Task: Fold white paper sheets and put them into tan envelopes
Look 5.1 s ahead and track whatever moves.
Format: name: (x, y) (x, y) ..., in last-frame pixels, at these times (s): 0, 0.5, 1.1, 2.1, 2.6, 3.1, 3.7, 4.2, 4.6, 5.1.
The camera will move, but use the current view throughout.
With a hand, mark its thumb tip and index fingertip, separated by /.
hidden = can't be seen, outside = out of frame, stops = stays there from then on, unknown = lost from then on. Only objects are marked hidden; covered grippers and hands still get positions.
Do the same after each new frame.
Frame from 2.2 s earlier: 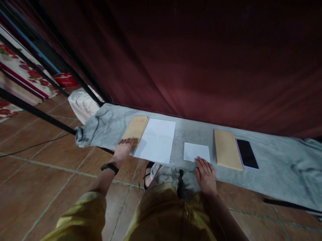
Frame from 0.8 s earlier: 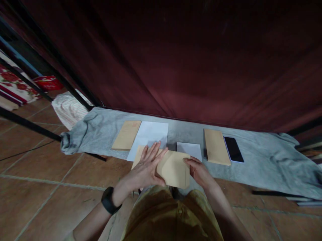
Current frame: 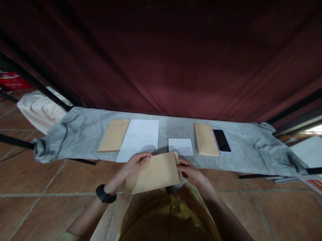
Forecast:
tan envelope: (153, 173) (160, 167) (158, 168) (154, 165) (152, 158) (150, 156) (151, 155) (148, 153) (145, 147) (143, 145)
left hand: (151, 158)/(152, 159) (158, 183)/(161, 153) (157, 187)/(162, 157) (151, 176)/(163, 155) (149, 169)/(159, 149) (146, 167)/(156, 146) (145, 165)/(155, 145) (142, 161)/(153, 139) (140, 159)/(143, 131) (138, 152)/(145, 134)
right hand: (175, 169)/(172, 165) (173, 167)/(171, 165) (175, 164)/(175, 157) (174, 166)/(172, 165) (167, 157)/(164, 158) (162, 151)/(159, 151) unknown

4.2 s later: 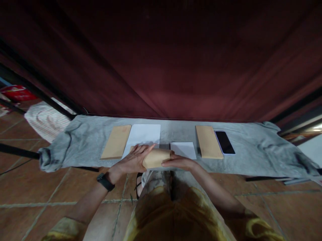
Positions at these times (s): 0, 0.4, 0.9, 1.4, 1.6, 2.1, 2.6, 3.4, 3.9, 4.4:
tan envelope: (151, 158) (148, 153) (147, 150) (149, 156) (148, 157) (147, 151) stops
small folded white paper: (183, 151) (183, 151) (183, 151) (183, 151) (183, 151) (183, 151) (183, 151) (181, 151) (182, 148) (176, 150)
left hand: (145, 167)/(155, 145) (143, 165)/(145, 137) (140, 158)/(146, 140) (142, 165)/(146, 143) (141, 166)/(147, 145) (140, 162)/(148, 143) (140, 161)/(150, 143) (142, 166)/(150, 144) stops
right hand: (164, 165)/(164, 162) (170, 165)/(165, 162) (196, 156)/(193, 152) (168, 170)/(162, 162) (168, 169)/(163, 162) (192, 158)/(194, 151) (188, 155)/(196, 149) (189, 153)/(191, 154) (191, 150)/(193, 152) (185, 152)/(183, 152)

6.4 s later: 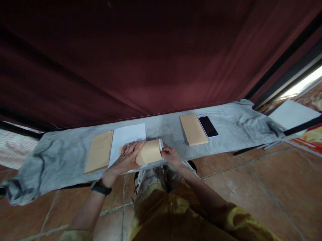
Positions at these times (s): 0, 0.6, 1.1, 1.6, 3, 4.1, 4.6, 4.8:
tan envelope: (143, 153) (147, 148) (149, 146) (157, 136) (166, 136) stops
left hand: (137, 165)/(142, 143) (141, 160)/(147, 138) (142, 157)/(149, 136) (158, 154)/(157, 139) (161, 153)/(158, 143) (164, 154)/(166, 151) stops
right hand: (161, 153)/(160, 155) (164, 149)/(164, 152) (165, 148)/(168, 143) (167, 144)/(169, 145) (179, 151)/(180, 148) (175, 151)/(173, 148) stops

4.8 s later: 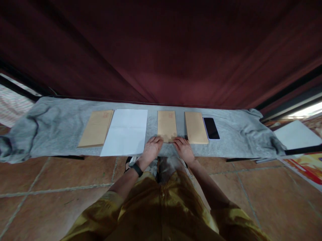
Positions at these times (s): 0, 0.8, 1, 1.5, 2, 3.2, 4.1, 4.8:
left hand: (161, 144)/(164, 144) (160, 142)/(162, 143) (162, 146)/(163, 144) (162, 147)/(164, 147) (162, 148)/(165, 146) (163, 145)/(164, 144) (164, 147)/(167, 144) (166, 155)/(170, 145)
right hand: (174, 144)/(172, 142) (175, 142)/(173, 141) (175, 145)/(173, 144) (174, 147)/(171, 145) (172, 148)/(169, 145) (175, 144)/(172, 143) (175, 141)/(173, 141) (170, 150)/(168, 142)

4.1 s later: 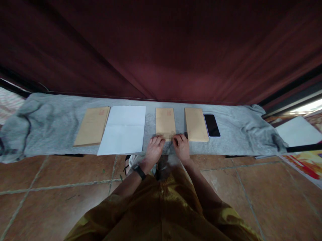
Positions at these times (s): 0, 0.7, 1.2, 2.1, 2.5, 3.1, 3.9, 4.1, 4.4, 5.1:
left hand: (163, 145)/(166, 142) (166, 153)/(169, 143) (165, 152)/(166, 143) (159, 142)/(162, 141) (161, 142)/(165, 137) (162, 145)/(166, 137) (162, 145)/(167, 137) (162, 145)/(166, 138) (162, 144)/(165, 136) (166, 146)/(166, 136)
right hand: (174, 139)/(173, 139) (170, 148)/(167, 141) (168, 149)/(164, 142) (170, 145)/(165, 140) (170, 143)/(165, 137) (169, 145)/(166, 136) (173, 144)/(173, 136) (172, 144)/(173, 136) (165, 144)/(165, 136) (170, 144)/(170, 136)

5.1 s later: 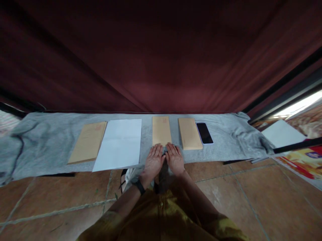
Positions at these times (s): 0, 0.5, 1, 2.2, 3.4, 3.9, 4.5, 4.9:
left hand: (163, 156)/(162, 146) (162, 156)/(161, 147) (161, 156)/(161, 147) (161, 157)/(163, 146) (165, 154)/(166, 145) (156, 156)/(158, 147) (162, 155)/(163, 146) (165, 154)/(167, 145)
right hand: (167, 154)/(166, 146) (166, 154)/(165, 146) (165, 153)/(166, 145) (161, 153)/(162, 145) (169, 153)/(168, 145) (159, 153)/(158, 146) (169, 152)/(169, 145) (170, 152)/(169, 145)

